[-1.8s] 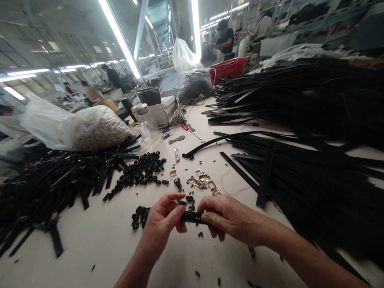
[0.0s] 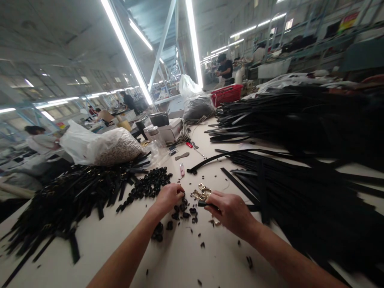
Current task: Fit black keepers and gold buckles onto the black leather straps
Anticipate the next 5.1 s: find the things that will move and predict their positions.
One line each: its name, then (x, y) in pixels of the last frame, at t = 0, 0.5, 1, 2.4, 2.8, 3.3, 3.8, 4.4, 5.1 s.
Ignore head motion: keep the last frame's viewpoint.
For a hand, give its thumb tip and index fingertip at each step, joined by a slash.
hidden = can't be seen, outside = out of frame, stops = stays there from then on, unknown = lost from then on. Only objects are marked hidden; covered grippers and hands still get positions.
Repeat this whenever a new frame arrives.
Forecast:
black leather strap: (209, 206) (207, 207) (202, 213) (205, 223) (204, 217) (206, 218) (208, 198) (210, 195) (203, 199)
black keeper loop: (182, 196) (188, 205) (194, 211) (199, 221) (198, 216) (202, 218) hidden hidden hidden
gold buckle: (178, 187) (178, 187) (178, 187) (178, 187) (178, 187) (178, 187) (178, 187) (182, 190) (190, 196)
left hand: (182, 194)/(184, 194) (187, 205)/(185, 209) (191, 209)/(187, 209) (199, 222)/(194, 218) (195, 215)/(191, 211) (198, 216)/(193, 211) (175, 190)/(174, 187) (182, 188)/(180, 187) (188, 201)/(186, 198)
right hand: (207, 205)/(210, 208) (204, 207)/(206, 210) (200, 211)/(206, 217) (199, 231)/(187, 209) (203, 221)/(200, 219) (207, 222)/(206, 224) (209, 199)/(210, 202) (209, 200)/(207, 202) (205, 200)/(208, 207)

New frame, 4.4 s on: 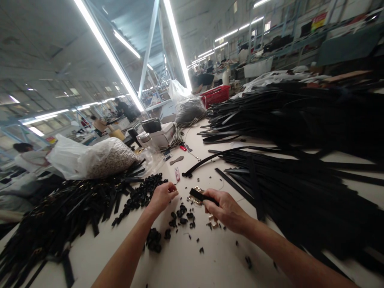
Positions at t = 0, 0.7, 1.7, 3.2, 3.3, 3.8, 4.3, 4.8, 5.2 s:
black leather strap: (204, 198) (198, 202) (194, 215) (203, 217) (203, 216) (201, 218) (202, 216) (194, 213) (193, 214)
gold buckle: (177, 196) (184, 201) (184, 209) (192, 214) (191, 213) (194, 216) (195, 216) (185, 209) (196, 214)
left hand: (177, 193)/(176, 193) (182, 206)/(181, 203) (181, 212)/(183, 207) (193, 217)/(188, 211) (191, 216)/(187, 210) (194, 217)/(190, 209) (195, 218)/(191, 218) (185, 210)/(184, 209) (196, 215)/(193, 214)
right hand: (203, 203)/(202, 206) (199, 204)/(203, 210) (194, 214)/(195, 220) (197, 217)/(196, 223) (199, 219)/(196, 224) (200, 221)/(199, 227) (196, 220)/(201, 227) (202, 216)/(201, 220) (201, 217)/(200, 223)

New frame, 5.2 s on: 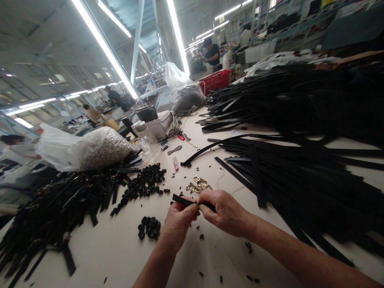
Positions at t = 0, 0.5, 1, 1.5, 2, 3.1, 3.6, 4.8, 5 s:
black leather strap: (193, 203) (194, 203) (192, 202) (193, 202) (197, 200) (194, 195) (187, 181) stops
left hand: (197, 204)/(194, 203) (194, 202)/(190, 203) (184, 195)/(187, 198) (188, 200)/(190, 201) (192, 206)/(195, 197) (193, 202)/(191, 203) (203, 206)/(203, 210) (173, 206)/(173, 206) (173, 208)/(173, 207)
right hand: (202, 206)/(200, 212) (200, 207)/(198, 211) (199, 205)/(199, 210) (197, 201)/(206, 210) (202, 201)/(206, 205) (194, 211)/(194, 203) (197, 199)/(196, 203) (198, 196)/(201, 198) (198, 197)/(200, 200)

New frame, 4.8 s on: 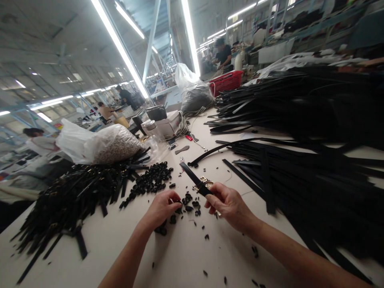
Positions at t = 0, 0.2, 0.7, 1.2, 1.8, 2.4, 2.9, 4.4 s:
black leather strap: (197, 181) (196, 183) (194, 185) (191, 187) (192, 192) (192, 192) (192, 192) (185, 202)
black keeper loop: hidden (180, 204) (186, 203) (194, 202) (198, 205) stops
left hand: (179, 204)/(180, 204) (179, 206)/(179, 205) (187, 204)/(186, 200) (193, 201)/(190, 199) (196, 203)/(194, 201) (199, 209)/(200, 205) (201, 208)/(197, 205) (196, 203)/(197, 202)
right hand: (205, 196)/(208, 199) (205, 198)/(208, 200) (204, 202)/(205, 203) (202, 205)/(203, 208) (207, 211)/(208, 212) (206, 211)/(208, 211) (204, 210)/(201, 210) (207, 206)/(209, 210)

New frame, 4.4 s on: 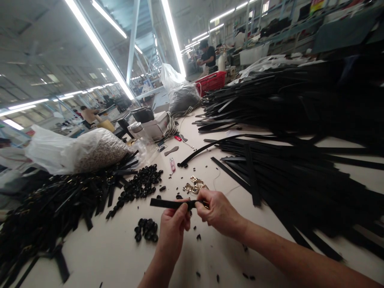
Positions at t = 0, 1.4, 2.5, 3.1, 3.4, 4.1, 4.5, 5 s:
black leather strap: (253, 174) hidden (225, 162) (179, 205) (177, 208) (187, 198) (189, 213) (191, 212)
left hand: (185, 204)/(187, 202) (128, 180)/(127, 187) (173, 207)/(177, 207) (168, 203)/(170, 203) (167, 203)/(169, 201) (181, 213)/(184, 214) (180, 212)/(185, 217) (184, 215)/(186, 212)
right hand: (197, 206)/(199, 209) (201, 190)/(201, 185) (230, 169)/(229, 172) (197, 202)/(195, 204) (192, 214)/(194, 215) (207, 174)/(217, 148) (191, 218)/(188, 213) (196, 213)/(197, 216)

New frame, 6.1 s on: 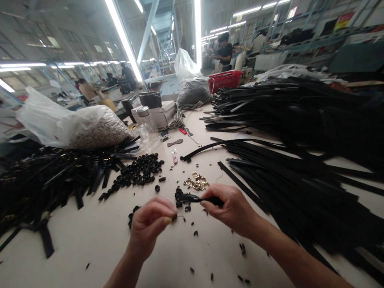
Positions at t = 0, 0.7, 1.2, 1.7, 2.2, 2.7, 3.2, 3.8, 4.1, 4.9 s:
black leather strap: (204, 200) (198, 211) (201, 209) (206, 199) (206, 201) (202, 202) (204, 212) (201, 188) (209, 180) (198, 186)
black keeper loop: (157, 189) (157, 189) (157, 189) (156, 189) (182, 200) (188, 199) (200, 210) hidden hidden hidden
gold buckle: hidden hidden hidden hidden hidden hidden hidden hidden (190, 183) (181, 191)
left hand: (171, 217)/(176, 223) (186, 203)/(189, 216) (174, 197)/(178, 206) (153, 191)/(159, 192) (185, 197)/(181, 196) (187, 196)/(188, 194) (198, 210)/(195, 210) (167, 190)/(168, 190) (184, 189)/(185, 187) (183, 183)/(180, 184)
right hand: (205, 201)/(205, 205) (194, 213)/(189, 209) (200, 207)/(200, 215) (205, 197)/(205, 201) (203, 198)/(202, 203) (200, 201)/(201, 205) (192, 221)/(188, 192) (206, 191)/(204, 194) (210, 182)/(212, 188) (203, 189)/(204, 195)

